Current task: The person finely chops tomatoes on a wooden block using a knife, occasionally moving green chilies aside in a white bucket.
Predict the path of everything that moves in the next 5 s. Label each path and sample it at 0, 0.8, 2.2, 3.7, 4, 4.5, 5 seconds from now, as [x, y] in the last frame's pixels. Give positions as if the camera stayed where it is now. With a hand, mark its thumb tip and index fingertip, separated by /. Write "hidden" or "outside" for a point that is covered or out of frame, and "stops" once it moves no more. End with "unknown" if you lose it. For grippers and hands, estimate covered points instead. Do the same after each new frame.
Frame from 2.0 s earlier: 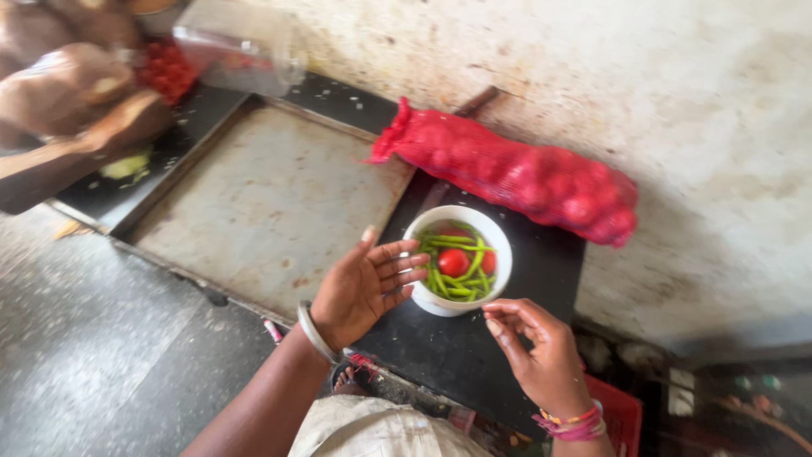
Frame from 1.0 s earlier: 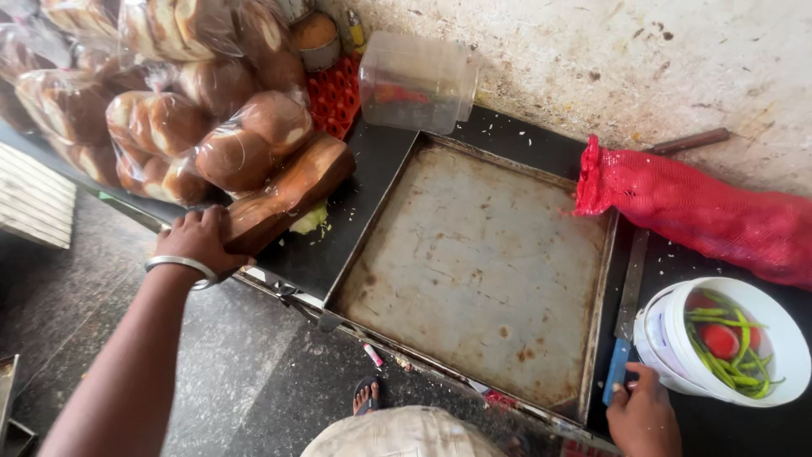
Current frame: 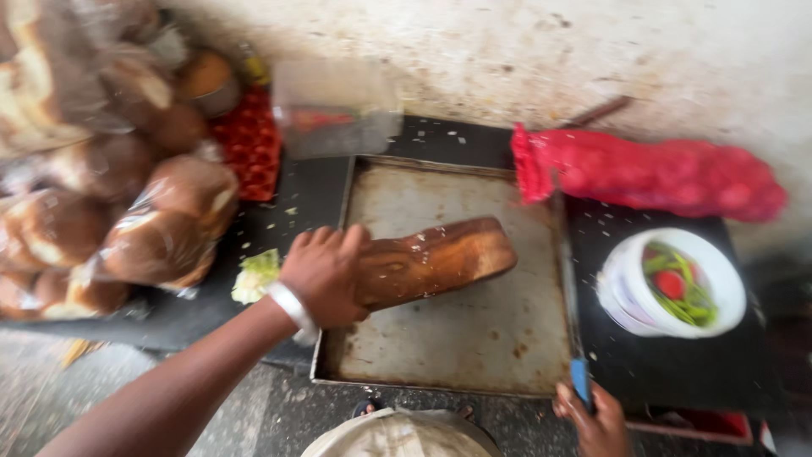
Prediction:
wooden cutting block: [412, 264] [457, 267] [457, 280] [464, 288] stops
long knife with blue handle: [571, 311] [531, 275] [528, 265] [553, 262] [552, 275] stops
square metal tray: [447, 277] [447, 277] [442, 296] [461, 286] stops
red tomato: [670, 284] [670, 284] [670, 284] [670, 284] [670, 284] [677, 283] [499, 313]
left hand: [362, 316]/[360, 243] [394, 308]/[355, 258] [418, 329]/[398, 250] [538, 394]/[510, 339] [528, 380]/[508, 321] [462, 358]/[441, 308] [502, 351]/[469, 285]
right hand: [565, 388]/[565, 395] [557, 348]/[563, 343] [570, 333]/[579, 316] [591, 348]/[589, 304] [714, 286]/[711, 272] [665, 295]/[693, 280] [496, 339]/[512, 286]

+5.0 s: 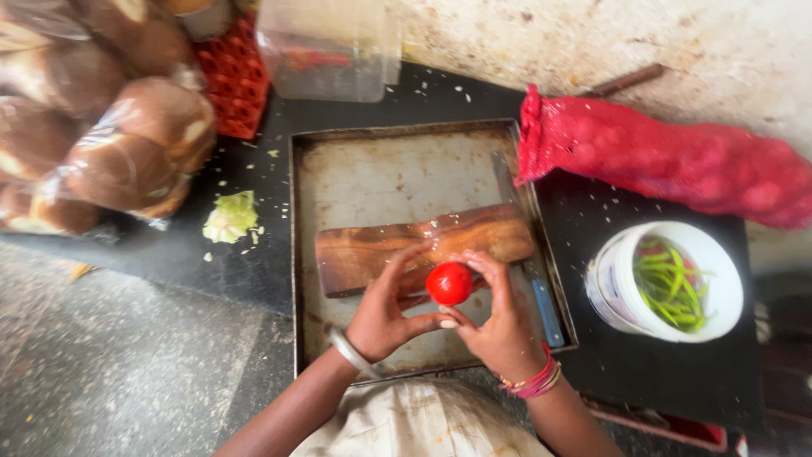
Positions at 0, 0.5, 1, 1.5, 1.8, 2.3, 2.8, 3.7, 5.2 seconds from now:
long knife with blue handle: [528, 254] [532, 245] [536, 251] [455, 249] [399, 216] [388, 219] [412, 268] [427, 262] [418, 227]
red tomato: [449, 283] [404, 264] [385, 256] [391, 261] [390, 269] [388, 270] [386, 261] [280, 289] [282, 297]
small tomato end slice: hidden hidden hidden hidden hidden hidden [422, 265] [404, 262] [265, 255]
left hand: [444, 324]/[424, 248] [421, 287]/[380, 240] [400, 272]/[381, 209] [384, 282]/[378, 205] [389, 286]/[391, 226] [391, 284]/[394, 223] [382, 261]/[380, 211] [300, 306]/[233, 248] [297, 308]/[262, 280]
right hand: [442, 310]/[468, 256] [542, 318]/[553, 281] [548, 307]/[557, 280] [480, 338]/[488, 305] [425, 311]/[435, 282] [415, 308]/[430, 291] [431, 348]/[444, 337] [445, 338]/[463, 333] [424, 336]/[430, 326]

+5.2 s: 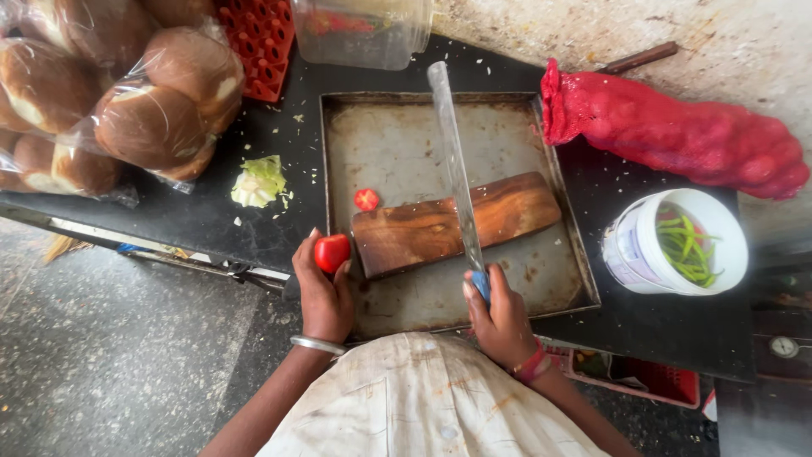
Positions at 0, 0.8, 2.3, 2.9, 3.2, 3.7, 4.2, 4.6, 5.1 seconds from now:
long knife with blue handle: [461, 188] [457, 169] [426, 188] [417, 166] [390, 185] [453, 166] [446, 190] [424, 167] [418, 172]
red tomato: [331, 253] [320, 243] [311, 242] [310, 242] [308, 243] [324, 237] [428, 228] [432, 227] [435, 225]
small tomato end slice: [367, 199] [367, 199] [367, 199] [305, 150] [306, 181] [316, 176] stops
left hand: [343, 264]/[314, 234] [333, 256]/[299, 225] [324, 255]/[288, 222] [323, 255]/[287, 222] [322, 256]/[287, 222] [338, 255]/[303, 218] [433, 253]/[406, 182] [438, 251]/[412, 182] [431, 240]/[437, 177]
right hand: [469, 289]/[472, 281] [533, 220]/[504, 176] [502, 214]/[458, 180] [496, 201]/[456, 161] [464, 204]/[423, 175] [504, 249]/[508, 207] [481, 277]/[486, 269] [450, 258]/[459, 245] [451, 258]/[463, 257]

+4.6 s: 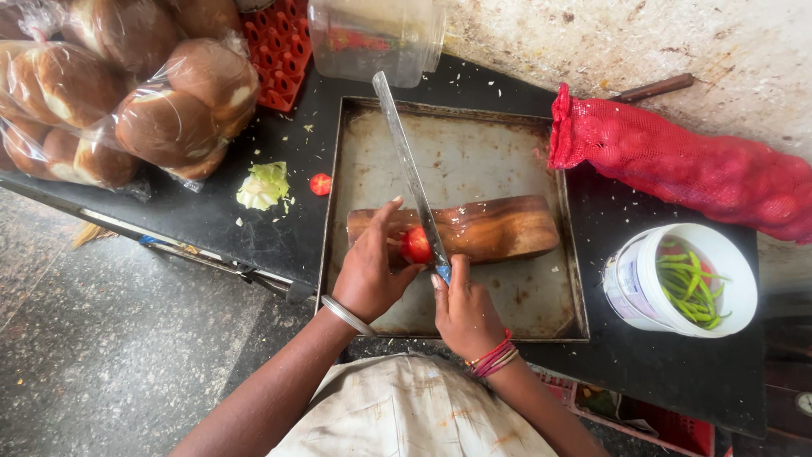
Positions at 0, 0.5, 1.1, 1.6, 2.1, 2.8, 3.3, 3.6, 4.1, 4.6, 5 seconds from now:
long knife with blue handle: [416, 184] [412, 189] [404, 195] [399, 213] [396, 216] [388, 216] [463, 206] [492, 212] [447, 224] [440, 205] [447, 192]
red tomato: [416, 245] [416, 243] [417, 244] [414, 249] [425, 248] [433, 248] [433, 248] [437, 230] [417, 240] [420, 246] [422, 246]
tomato half: hidden hidden hidden [431, 243] [456, 234] stops
left hand: [420, 270]/[398, 199] [413, 258]/[420, 196] [413, 257]/[413, 199] [417, 254]/[419, 211] [421, 263]/[426, 210] [424, 241]/[455, 175] [444, 264]/[430, 195] [440, 248]/[447, 190] [419, 261]/[430, 201] [422, 262]/[417, 209] [418, 259]/[413, 217]
right hand: [434, 278]/[445, 266] [436, 278]/[449, 278] [432, 283]/[447, 276] [426, 286]/[434, 277] [430, 286]/[442, 273] [435, 287]/[451, 277] [483, 288]/[479, 297] [501, 292]/[496, 302] [463, 298]/[472, 308] [457, 279]/[472, 282] [459, 271]/[475, 271]

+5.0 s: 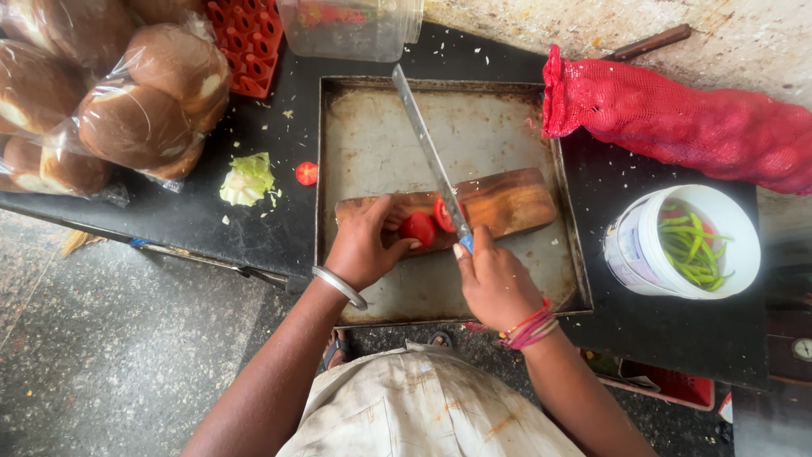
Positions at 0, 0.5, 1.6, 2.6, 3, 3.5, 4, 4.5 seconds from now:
long knife with blue handle: [438, 171] [415, 191] [419, 167] [403, 175] [395, 194] stops
left hand: [414, 244]/[405, 200] [412, 244]/[405, 196] [410, 240]/[405, 197] [404, 239]/[403, 201] [405, 240]/[401, 203] [400, 238]/[400, 201] stops
right hand: [457, 252]/[473, 251] [442, 254]/[460, 252] [441, 249]/[459, 219] [436, 252]/[457, 223] [423, 262]/[440, 257] [423, 261]/[440, 256] [424, 264]/[441, 257] [428, 265]/[445, 260]

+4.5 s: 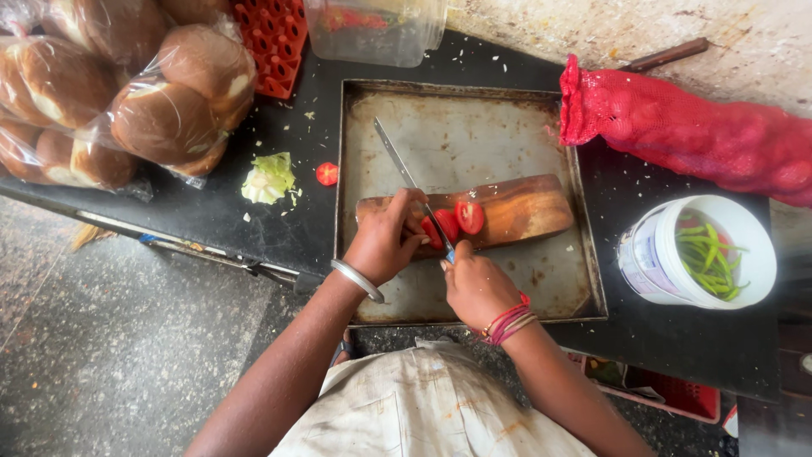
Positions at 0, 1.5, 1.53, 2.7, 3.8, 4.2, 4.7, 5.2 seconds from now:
long knife with blue handle: [417, 194] [420, 190] [421, 189] [450, 181] [426, 205] [431, 203] [427, 207] [437, 200]
left hand: [418, 237]/[422, 202] [423, 242]/[414, 202] [423, 243]/[415, 203] [431, 247]/[423, 206] [412, 243]/[425, 202] [419, 253]/[429, 201] stops
right hand: [446, 266]/[462, 261] [445, 262]/[462, 261] [445, 262]/[462, 261] [467, 258]/[468, 262] [442, 278]/[458, 287] [433, 269]/[450, 276] [428, 282]/[446, 282] [438, 271]/[454, 283]

